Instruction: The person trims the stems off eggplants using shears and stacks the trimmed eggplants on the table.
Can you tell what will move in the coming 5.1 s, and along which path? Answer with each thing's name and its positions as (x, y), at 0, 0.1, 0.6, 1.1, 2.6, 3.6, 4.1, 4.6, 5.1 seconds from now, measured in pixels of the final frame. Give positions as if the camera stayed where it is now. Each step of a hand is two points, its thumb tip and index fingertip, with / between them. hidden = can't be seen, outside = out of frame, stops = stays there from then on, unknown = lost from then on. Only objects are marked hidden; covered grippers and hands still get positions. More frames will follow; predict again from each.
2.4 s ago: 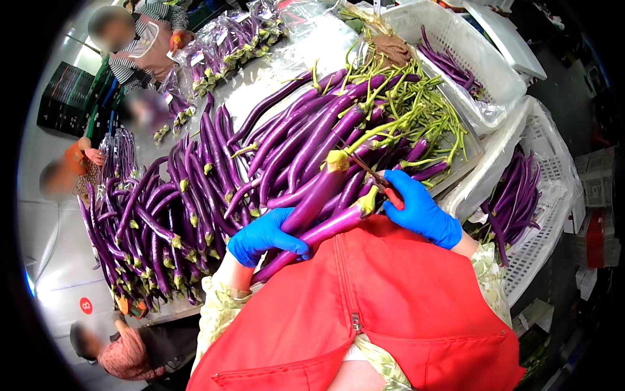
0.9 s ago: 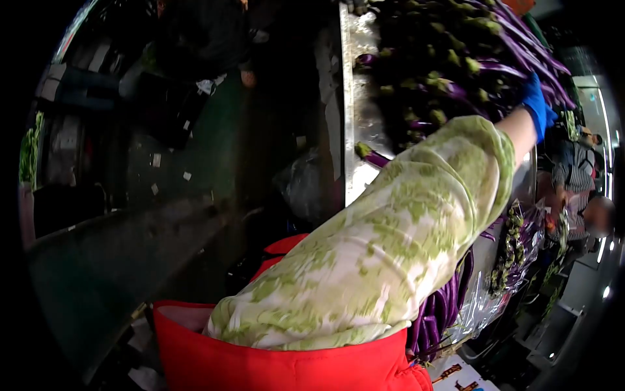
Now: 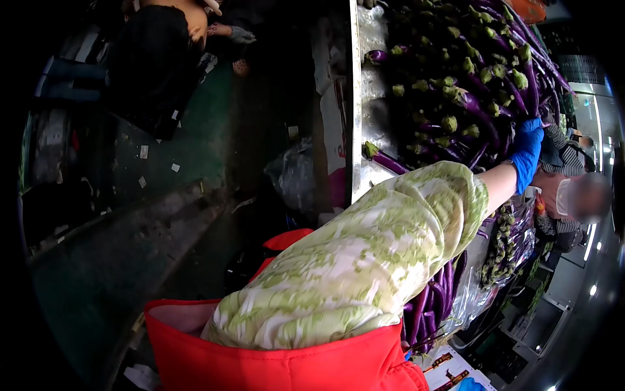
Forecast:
red-handled shears: hidden hidden hidden hidden hidden (388, 381) (395, 378) (401, 377) (403, 379)
left hand: (541, 122)/(540, 130) (539, 130)/(538, 136) (522, 149)/(522, 156) (507, 317)/(506, 317) outside (396, 371)/(406, 375) (443, 302)/(456, 299) (400, 203)/(426, 169) (458, 287)/(479, 279)
right hand: (437, 309)/(451, 299) (437, 309)/(450, 299) (432, 311)/(445, 301) (415, 317)/(427, 306) (327, 314)/(334, 304) (384, 378)/(391, 375) (394, 375)/(401, 370) (400, 374)/(407, 371) (401, 374)/(408, 372)

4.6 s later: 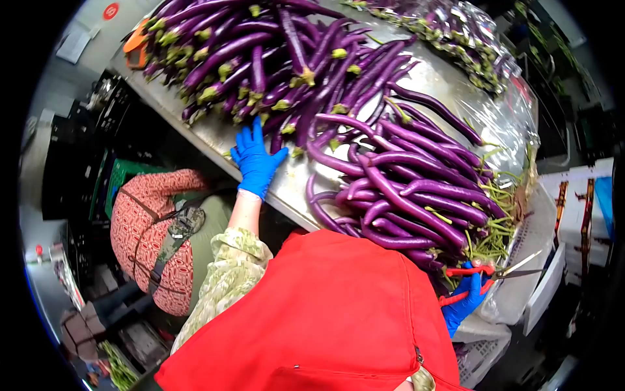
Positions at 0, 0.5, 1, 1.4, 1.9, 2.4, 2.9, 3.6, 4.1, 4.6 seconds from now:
red-handled shears: (485, 275) (491, 274) (490, 285) (486, 284) (489, 274) (491, 271) (492, 267) (470, 274) (463, 278) (495, 271)
long curved dark eggplant: (437, 109) (437, 109) (450, 117) (459, 111) hidden hidden hidden (463, 154) (456, 147) (453, 140)
left hand: (285, 151)/(257, 118) (367, 141)/(370, 108) (454, 120)/(453, 119) (467, 126)/(469, 121) (467, 158)/(463, 149) (479, 166)/(476, 156) (480, 177)/(477, 168) (466, 170)/(460, 158) (453, 157)/(453, 146) (450, 151)/(457, 137)
right hand: (476, 274)/(489, 260) (480, 272)/(492, 260) (480, 279)/(490, 273) (482, 271)/(491, 265) (490, 237)/(500, 230) (482, 209)/(492, 199) (477, 209)/(487, 199) (461, 271)/(478, 268) (446, 282)/(461, 273) (484, 272)/(492, 263)

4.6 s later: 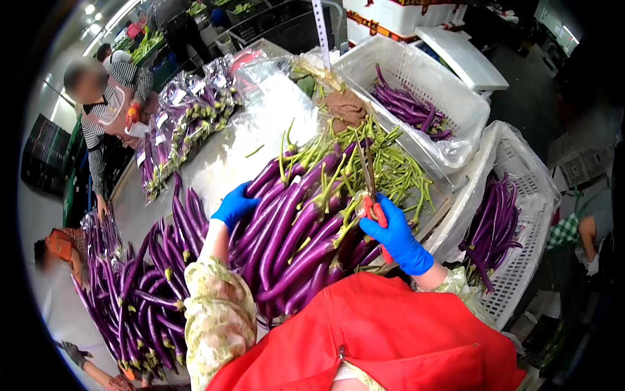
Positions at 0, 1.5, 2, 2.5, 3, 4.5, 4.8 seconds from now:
red-handled shears: (372, 200) (332, 242) (321, 236) (326, 231) (357, 224) (279, 279) (312, 270)
bunch of three purple eggplants: hidden (210, 251) (252, 275) (260, 271) (249, 282) (177, 252) (173, 272)
left hand: (259, 200)/(252, 182) (227, 275)/(213, 244) (267, 300)/(251, 263) (276, 300)/(257, 263) (260, 314)/(237, 278) (159, 250)/(164, 231) (170, 253)/(173, 235)
right hand: (362, 222)/(362, 202) (341, 267)/(333, 250) (320, 260)/(317, 224) (325, 251)/(321, 226) (361, 231)/(355, 211) (277, 302)/(265, 282) (316, 280)/(300, 264)

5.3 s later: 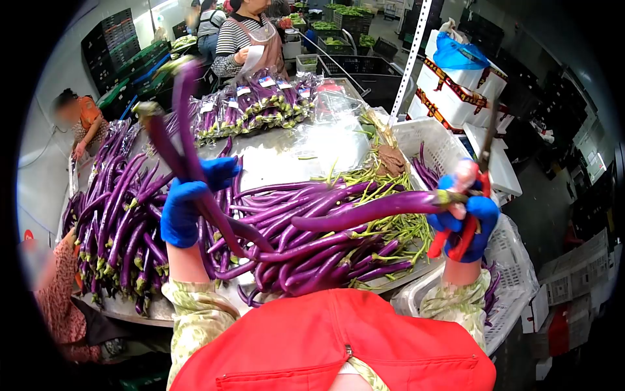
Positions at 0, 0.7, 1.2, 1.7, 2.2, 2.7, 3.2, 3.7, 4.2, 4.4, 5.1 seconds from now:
red-handled shears: (473, 186) (423, 214) (380, 199) (386, 220) (393, 216) (382, 213) (362, 218) (320, 232) (370, 242) (402, 247) (419, 277)
bunch of three purple eggplants: (200, 186) (283, 180) (304, 202) (296, 207) (112, 192) (75, 196) (73, 214) hidden hidden hidden hidden
left hand: (207, 190)/(220, 162) (294, 201)/(302, 183) (312, 230)/(314, 207) (308, 229)/(309, 199) (111, 174)/(111, 167) (62, 199)/(72, 184) (74, 193)/(76, 187) (92, 203)/(83, 199) (82, 200)/(76, 191) (136, 182)/(136, 155) (330, 217)/(333, 201)
right hand: (476, 204)/(459, 187) (410, 216)/(409, 204) (368, 215)/(370, 196) (374, 213)/(376, 201) (385, 222)/(384, 207) (371, 218)/(374, 212) (356, 224)/(358, 209) (311, 237)/(318, 219) (354, 255)/(362, 235) (385, 256)/(390, 242) (405, 282)/(412, 274)

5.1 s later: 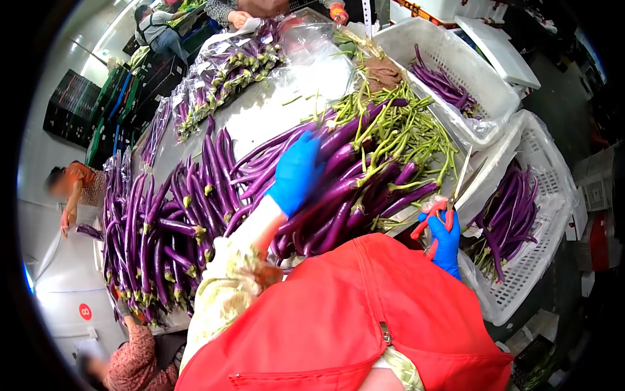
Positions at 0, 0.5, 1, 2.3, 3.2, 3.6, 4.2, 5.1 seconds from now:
red-handled shears: (444, 208) (425, 186) (421, 181) (415, 178) (375, 152) (377, 155) (385, 165) (360, 181)
bunch of long-stemmed eggplants: (332, 139) (299, 155) (260, 143) (282, 152) (239, 165) (262, 172) (260, 178) (282, 194)
left hand: (322, 161)/(319, 143) (291, 172)/(284, 156) (263, 133)/(278, 129) (286, 163)/(289, 156) (244, 193)/(244, 165) (263, 206)/(268, 171) (267, 204)/(266, 170) (278, 216)/(277, 179)
right hand: (429, 217)/(435, 205) (413, 197)/(416, 186) (406, 191)/(412, 178) (402, 190)/(406, 178) (376, 167)/(373, 140) (377, 168)/(375, 142) (380, 188)/(376, 173) (360, 203)/(355, 192)

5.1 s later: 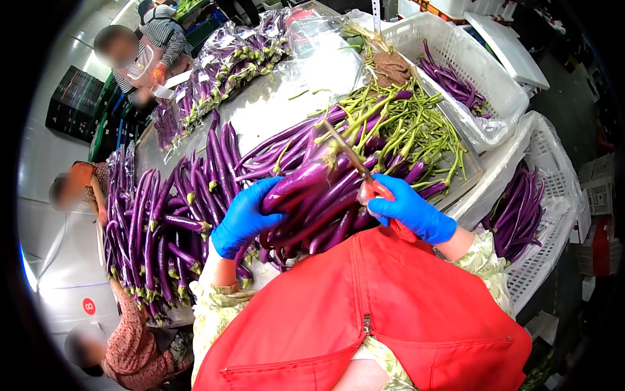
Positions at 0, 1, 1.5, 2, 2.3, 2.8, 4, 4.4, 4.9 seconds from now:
red-handled shears: (369, 183) (386, 179) (396, 181) (407, 185) (429, 180) (443, 194) (411, 182) (405, 180) (418, 183)
bunch of long-stemmed eggplants: (288, 194) (294, 201) (106, 242) (118, 233) hidden hidden hidden hidden hidden
bunch of slender eggplants: hidden hidden hidden hidden hidden (291, 155) (299, 138) (302, 134) (278, 158)
left hand: (284, 216)/(283, 178) (282, 222)/(283, 185) (93, 244)/(96, 237) (119, 225)/(117, 227) (124, 189)/(124, 183) (276, 179)/(274, 171) (301, 136)/(300, 142) (330, 145)/(335, 155) (292, 153)/(296, 138)
right hand: (369, 205)/(363, 194) (386, 184)/(380, 166) (387, 182)/(387, 157) (396, 188)/(404, 165) (413, 192)/(419, 170) (429, 201)/(436, 188) (399, 193)/(402, 176) (393, 194)/(398, 174) (405, 195)/(407, 176)

